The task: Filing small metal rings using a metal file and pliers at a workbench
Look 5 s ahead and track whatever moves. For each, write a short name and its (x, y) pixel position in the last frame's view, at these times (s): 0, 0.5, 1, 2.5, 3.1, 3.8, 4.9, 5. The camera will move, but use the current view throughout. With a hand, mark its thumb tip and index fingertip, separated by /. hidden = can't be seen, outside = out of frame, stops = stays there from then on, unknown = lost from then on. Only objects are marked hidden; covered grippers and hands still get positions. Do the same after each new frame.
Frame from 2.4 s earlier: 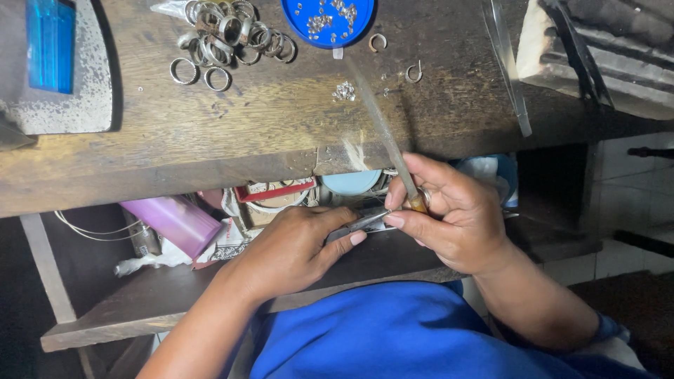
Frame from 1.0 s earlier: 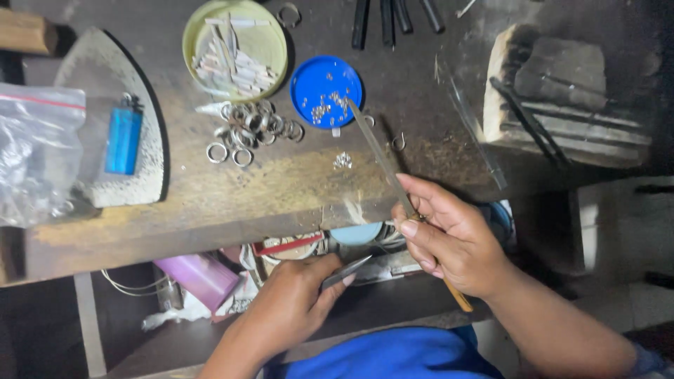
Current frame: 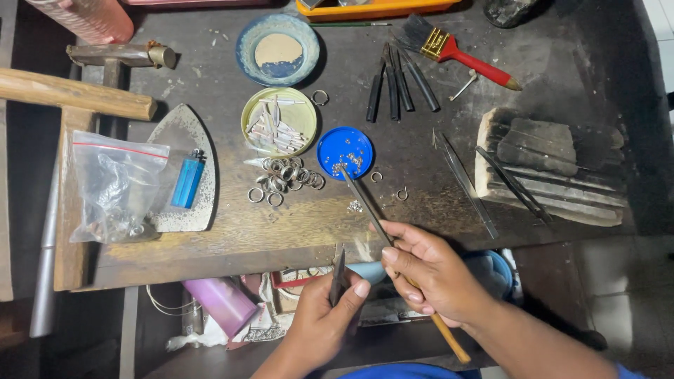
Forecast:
metal file with wooden handle: (396, 253) (403, 250) (397, 260) (397, 257) (391, 260) (390, 259) (416, 226) (406, 223)
needle-nose pliers: (337, 282) (335, 284) (332, 284) (337, 286) (337, 295) (340, 303) (332, 290) (331, 287)
left hand: (366, 284)/(359, 305) (363, 285)/(355, 303) (360, 282)/(354, 298) (375, 288)/(366, 286) (371, 283)/(365, 280) stops
right hand: (384, 256)/(372, 228) (388, 267)/(381, 222) (384, 274)/(375, 234) (387, 269)/(376, 235) (382, 274)/(374, 237) (378, 281)/(372, 237) (399, 250)/(418, 207) (406, 234)/(413, 209)

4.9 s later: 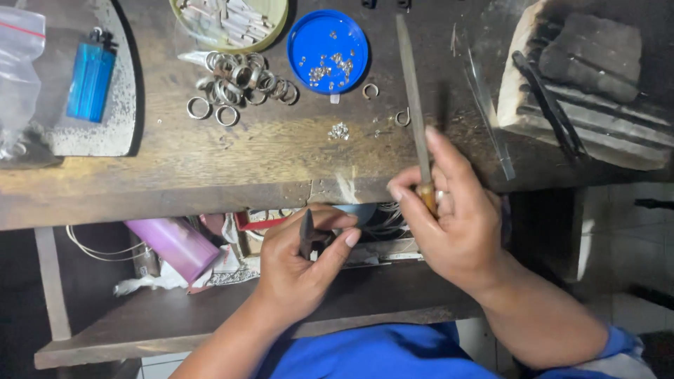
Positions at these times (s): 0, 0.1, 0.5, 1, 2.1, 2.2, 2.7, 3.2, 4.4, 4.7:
metal file with wooden handle: (423, 160) (409, 155) (449, 146) (411, 165) (387, 168) (398, 163) (382, 170) (383, 175) (421, 157) (421, 191)
needle-nose pliers: (306, 240) (305, 236) (303, 231) (353, 244) (354, 248) (354, 247) (354, 246) (351, 244) (344, 237) (342, 246)
left hand: (354, 232)/(353, 227) (354, 232)/(351, 225) (345, 232)/(346, 224) (372, 245)/(376, 239) (370, 250)/(369, 248) (371, 250)/(366, 252) (370, 249)/(371, 242) (366, 247)/(364, 240) (359, 244)/(359, 235) (350, 259)/(346, 230)
right hand: (396, 191)/(430, 133) (407, 170)/(423, 135) (433, 168)/(451, 107) (411, 182)/(415, 134) (399, 181)/(398, 147) (401, 177)/(402, 142) (401, 184)/(392, 151) (403, 187)/(394, 155) (402, 188)/(406, 124) (395, 215)/(389, 149)

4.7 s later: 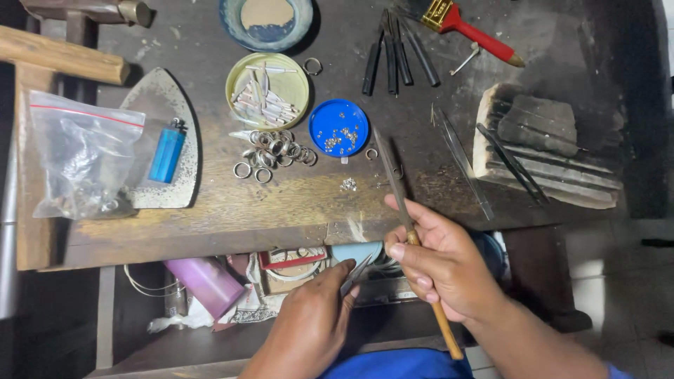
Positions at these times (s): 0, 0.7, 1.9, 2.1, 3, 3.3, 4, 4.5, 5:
metal file with wooden handle: (411, 232) (413, 249) (416, 236) (417, 235) (404, 244) (403, 274) (396, 277) (392, 274) (385, 262)
needle-nose pliers: (351, 280) (357, 294) (356, 292) (357, 294) (332, 269) (337, 265) (343, 264) stops
left hand: (358, 290)/(354, 266) (359, 305)/(351, 268) (365, 300)/(352, 306) (367, 302)/(358, 305) (345, 274)/(330, 288) (350, 270)/(338, 285) (352, 268)/(338, 280) stops
right hand: (391, 251)/(385, 200) (393, 261)/(389, 214) (395, 274)/(397, 218) (392, 275)/(398, 218) (406, 272)/(402, 230) (413, 286)/(398, 256) (404, 285)/(390, 260) (402, 287)/(388, 258) (394, 273)/(382, 246)

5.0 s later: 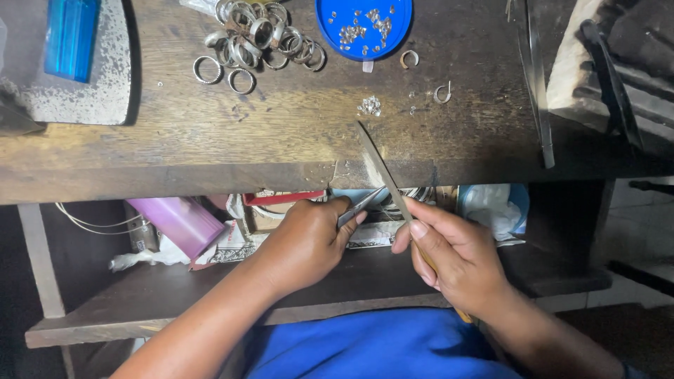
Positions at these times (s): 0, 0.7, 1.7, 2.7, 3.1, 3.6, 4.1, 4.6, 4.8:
metal file with wooden handle: (409, 217) (426, 239) (412, 217) (411, 210) (420, 184) (417, 190) (416, 181) (420, 243) (414, 234)
needle-nose pliers: (351, 213) (352, 214) (350, 213) (349, 213) (357, 233) (357, 240) (356, 231) (350, 217) (349, 216)
left hand: (362, 218)/(345, 229) (362, 219)/(346, 228) (361, 219)/(344, 226) (357, 218)/(344, 224) (376, 241)/(362, 254) (377, 253)/(360, 261) (371, 241)/(349, 255) (364, 220)/(339, 240) (363, 221)/(341, 239)
right hand: (419, 232)/(406, 196) (437, 254)/(425, 220) (420, 229)/(405, 201) (420, 223)/(405, 194) (402, 222)/(426, 171) (407, 228)/(428, 179) (405, 221)/(424, 169) (431, 256)/(415, 222) (424, 247)/(410, 215)

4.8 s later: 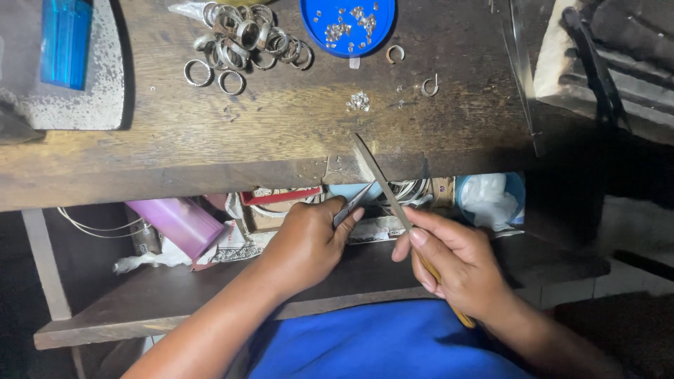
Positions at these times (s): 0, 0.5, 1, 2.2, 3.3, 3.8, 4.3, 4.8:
metal file with wooden handle: (408, 225) (421, 231) (414, 221) (407, 217) (418, 175) (403, 201) stops
needle-nose pliers: (344, 211) (345, 212) (346, 210) (346, 212) (351, 232) (356, 244) stops
left hand: (358, 215)/(337, 233) (359, 212)/(341, 231) (356, 213)/(343, 225) (355, 210)/(343, 233) (366, 240)/(349, 244) (366, 254)/(352, 253) (366, 254)/(356, 252) (367, 258)/(352, 257)
right hand: (418, 238)/(403, 207) (432, 242)/(414, 213) (425, 230)/(407, 203) (415, 227)/(400, 203) (417, 220)/(420, 167) (399, 239)/(408, 188) (397, 243)/(409, 189) (401, 240)/(416, 189)

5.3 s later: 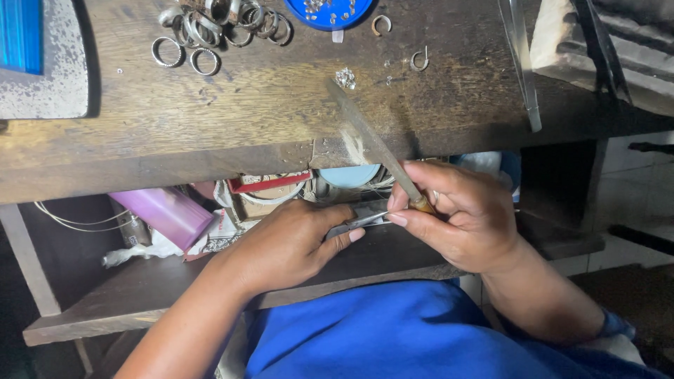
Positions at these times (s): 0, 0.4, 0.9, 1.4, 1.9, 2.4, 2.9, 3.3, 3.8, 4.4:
metal file with wooden handle: (399, 174) (429, 140) (452, 141) (444, 148) (430, 157) (429, 153) (429, 145) (416, 147) (416, 147) (412, 203)
needle-nose pliers: (349, 225) (347, 221) (349, 217) (354, 214) (354, 208) (354, 209) (353, 206) (352, 215) (352, 219) (339, 192)
left hand: (361, 238)/(345, 235) (362, 231)/(344, 232) (365, 225)/(346, 228) (369, 222)/(359, 215) (367, 217)/(351, 213) (366, 218)/(344, 218) (361, 216)/(343, 215) (361, 227)/(345, 229) (364, 231)/(349, 228) (349, 198)/(332, 214)
right hand: (395, 217)/(408, 166) (418, 173)/(418, 120) (442, 144)/(433, 99) (424, 163)/(425, 108) (402, 179)/(413, 120) (400, 180)/(414, 119) (399, 180)/(419, 118) (398, 207)/(415, 136) (394, 208)/(415, 139) (426, 217)/(412, 173)

